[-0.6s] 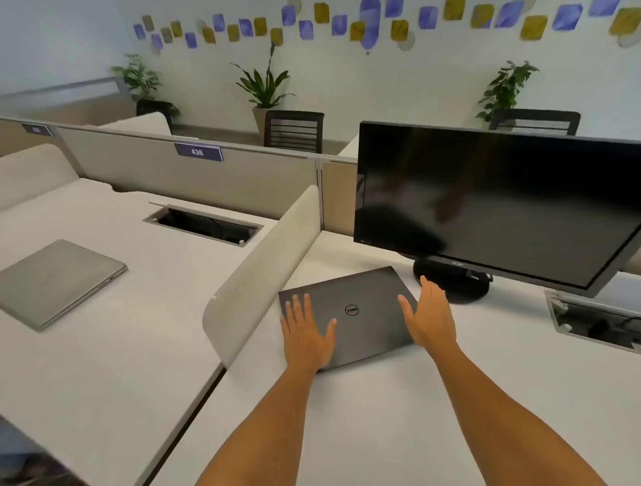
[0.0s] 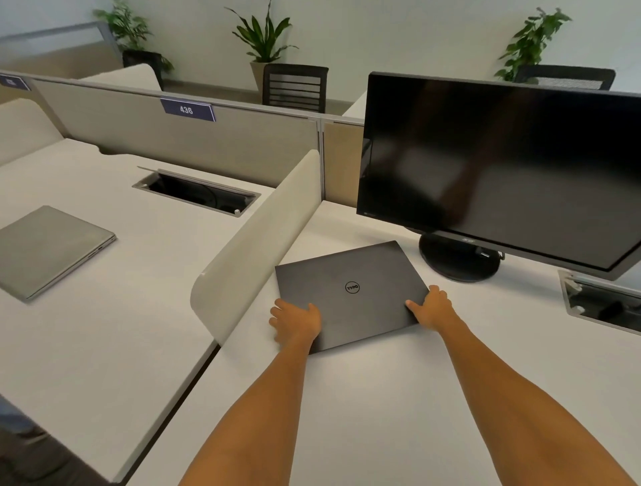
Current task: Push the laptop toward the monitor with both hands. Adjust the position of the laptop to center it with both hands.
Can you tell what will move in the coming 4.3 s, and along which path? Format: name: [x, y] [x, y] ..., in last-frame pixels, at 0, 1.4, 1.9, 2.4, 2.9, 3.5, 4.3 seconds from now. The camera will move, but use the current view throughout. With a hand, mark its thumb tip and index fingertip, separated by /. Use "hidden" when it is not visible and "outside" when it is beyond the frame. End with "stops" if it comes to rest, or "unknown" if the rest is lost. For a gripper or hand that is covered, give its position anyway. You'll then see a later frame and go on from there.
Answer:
dark gray Dell laptop: [352, 295] [393, 354] [443, 440] [442, 474] [441, 471] [441, 470] [435, 484]
left hand: [308, 306]/[281, 305] [337, 312]/[319, 341] [384, 411]/[355, 418] [385, 449]/[342, 448] [381, 441]/[342, 399] [385, 440]/[347, 368] [378, 448]/[343, 374]
right hand: [407, 303]/[430, 294] [471, 352]/[488, 397] [548, 463]/outside outside outside [521, 464]/[560, 437] outside/[564, 460]

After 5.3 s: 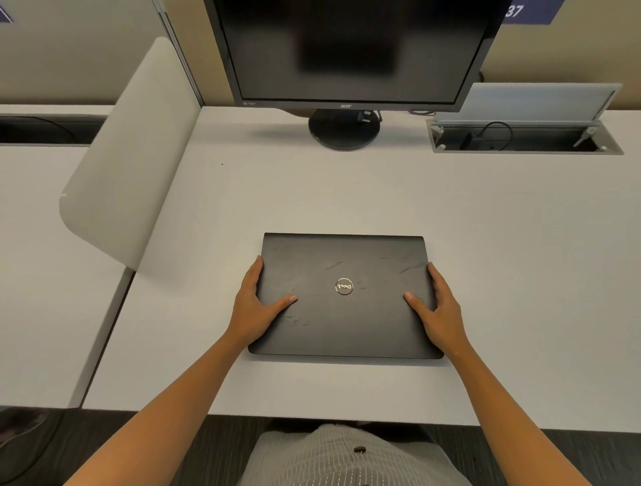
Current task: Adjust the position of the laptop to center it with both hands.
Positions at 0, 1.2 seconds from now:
left hand: [294, 296]/[259, 258] [296, 295]/[281, 262]
right hand: [409, 293]/[431, 264] [394, 296]/[419, 262]

